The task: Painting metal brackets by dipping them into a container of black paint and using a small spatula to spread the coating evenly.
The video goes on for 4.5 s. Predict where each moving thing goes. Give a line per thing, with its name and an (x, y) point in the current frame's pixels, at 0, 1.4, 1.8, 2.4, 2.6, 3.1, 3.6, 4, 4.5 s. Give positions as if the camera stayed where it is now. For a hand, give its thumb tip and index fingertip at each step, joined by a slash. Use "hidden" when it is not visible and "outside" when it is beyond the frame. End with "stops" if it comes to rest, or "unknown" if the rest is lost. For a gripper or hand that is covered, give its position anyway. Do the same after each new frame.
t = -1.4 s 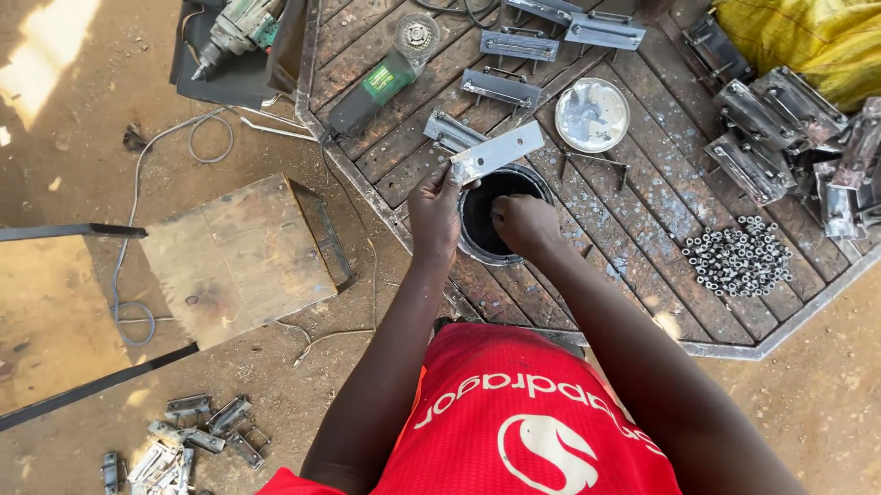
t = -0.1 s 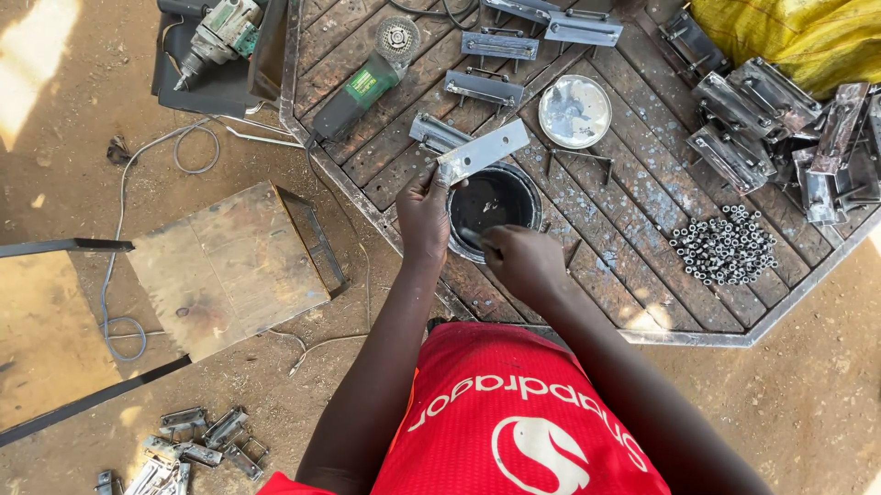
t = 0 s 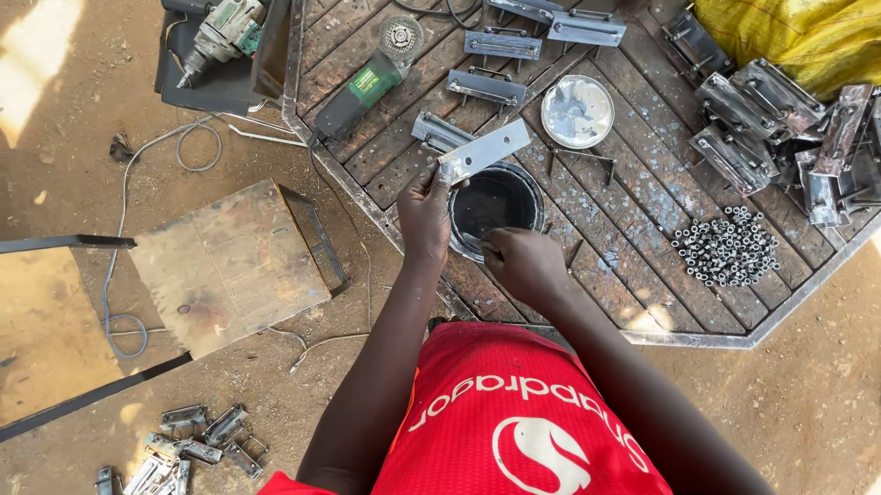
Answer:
grey metal angle bracket with holes: (485, 151) (471, 172) (462, 202) (479, 210) (491, 204) (483, 205) (498, 218) (520, 225) (503, 223)
grey paint-covered flat brush: (478, 245) (559, 180) (562, 188) (569, 169) (518, 191) (591, 156) (566, 173) (529, 178) (608, 180)
left hand: (448, 166)/(453, 159) (431, 187)/(437, 180) (423, 222)/(425, 215) (434, 224)/(442, 217) (443, 222)/(450, 216) (447, 242)/(449, 236) (445, 246)/(448, 238) (474, 242)/(476, 233) (459, 245)/(463, 235)
right hand: (486, 256)/(485, 243) (590, 173)/(590, 166) (611, 162)/(607, 179) (615, 140)/(607, 155) (553, 159)/(549, 174) (642, 124)/(632, 141) (597, 131)/(594, 147) (528, 144)/(537, 144) (644, 148)/(640, 161)

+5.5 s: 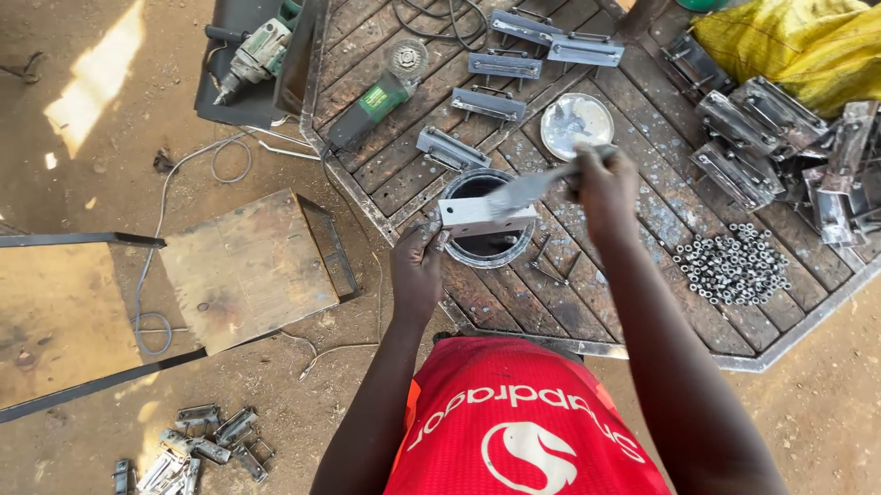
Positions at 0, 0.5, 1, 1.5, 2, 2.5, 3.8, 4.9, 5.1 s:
grey metal angle bracket with holes: (486, 214) (495, 211) (485, 206) (481, 202) (506, 184) (514, 183) (478, 200) (488, 210) (496, 196)
grey paint-covered flat brush: (545, 180) (524, 170) (561, 167) (623, 170) (605, 207) (584, 200) (561, 192) (611, 169) (581, 199)
left hand: (439, 242)/(443, 233) (446, 230)/(448, 222) (444, 226)/(444, 213) (427, 214)/(429, 206) (467, 197)/(467, 189) (483, 195)/(483, 191) (440, 199)/(436, 210) (440, 206)/(436, 216) (449, 199)/(445, 206)
right hand: (583, 149)/(582, 165) (566, 135)/(561, 154) (611, 139)/(603, 154) (667, 152)/(661, 161) (533, 203)/(534, 194) (500, 215)/(504, 209) (598, 136)/(589, 171) (645, 143)/(641, 162) (566, 200)/(565, 188)

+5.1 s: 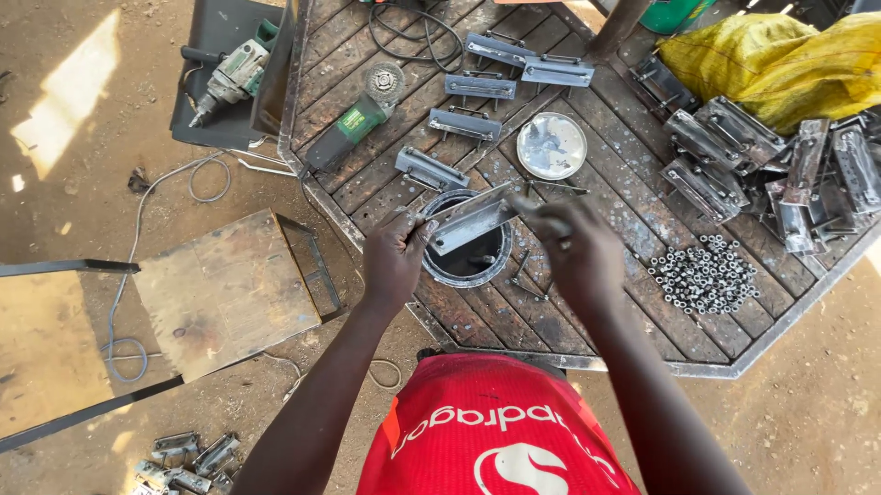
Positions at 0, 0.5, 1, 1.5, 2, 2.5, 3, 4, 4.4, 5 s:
grey metal angle bracket with holes: (472, 220) (476, 226) (500, 226) (506, 233) (501, 233) (482, 232) (476, 235) (485, 219) stops
grey paint-covered flat brush: (553, 223) (532, 226) (519, 225) (526, 228) (523, 223) (570, 201) (589, 197) (530, 198) (526, 193) (590, 182)
left hand: (426, 224)/(422, 231) (440, 237)/(437, 246) (454, 232)/(454, 240) (465, 237)/(464, 242) (458, 233)/(458, 238) (432, 229)/(437, 244) (429, 218)/(436, 230) (435, 210)/(444, 220) stops
right hand: (540, 224)/(538, 212) (572, 187)/(563, 215) (546, 185)/(545, 209) (551, 187)/(553, 205) (550, 181)/(552, 203) (612, 195)/(602, 198) (606, 193)/(607, 191) (569, 185)/(562, 188) (562, 177)/(556, 182) (635, 173)/(627, 178)

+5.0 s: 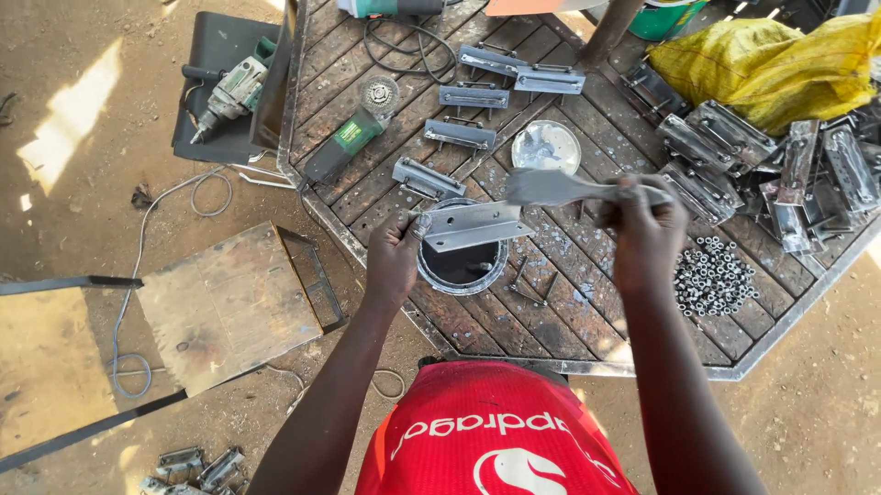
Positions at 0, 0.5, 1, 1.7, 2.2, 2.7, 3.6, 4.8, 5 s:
grey metal angle bracket with holes: (474, 226) (471, 244) (469, 241) (471, 246) (488, 244) (463, 246) (482, 244) (473, 210) (466, 213)
grey paint-covered flat brush: (581, 190) (622, 209) (587, 257) (579, 239) (534, 223) (619, 224) (569, 229) (567, 217) (603, 195)
left hand: (425, 218)/(433, 227) (418, 228)/(422, 242) (417, 224)/(421, 235) (423, 235)/(428, 246) (442, 230)/(450, 238) (434, 235)/(428, 241) (477, 232)/(477, 229) (430, 230)/(436, 230) (420, 226)/(428, 223)
right hand: (624, 180)/(616, 185) (663, 195)/(657, 205) (621, 240)/(619, 250) (614, 221)/(615, 231) (572, 211)/(560, 213) (655, 209)/(654, 221) (490, 240)/(496, 233) (562, 210)/(534, 206) (655, 154)/(614, 168)

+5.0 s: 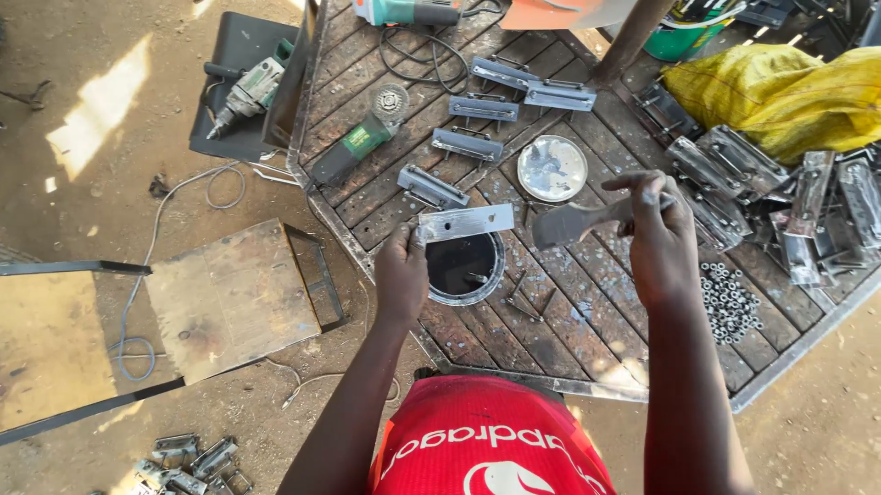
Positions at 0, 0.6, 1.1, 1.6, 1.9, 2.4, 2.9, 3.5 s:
grey metal angle bracket with holes: (465, 223) (478, 213) (502, 244) (476, 248) (425, 224) (395, 246) (422, 257) (510, 299)
grey paint-covered flat brush: (597, 217) (544, 203) (566, 194) (611, 236) (525, 217) (486, 233) (490, 241) (490, 241)
left hand: (418, 233)/(428, 230) (429, 224)/(440, 223) (456, 252)/(457, 252) (428, 258)/(430, 256) (373, 251)/(384, 254) (348, 276)/(357, 282) (372, 283)/(382, 288) (457, 314)/(468, 312)
right hand: (655, 179)/(614, 189) (593, 176)/(580, 188) (629, 146)/(600, 179) (641, 201)/(630, 224) (551, 234)/(555, 220) (511, 252)/(518, 253) (551, 261)/(557, 259) (576, 279)/(575, 277)

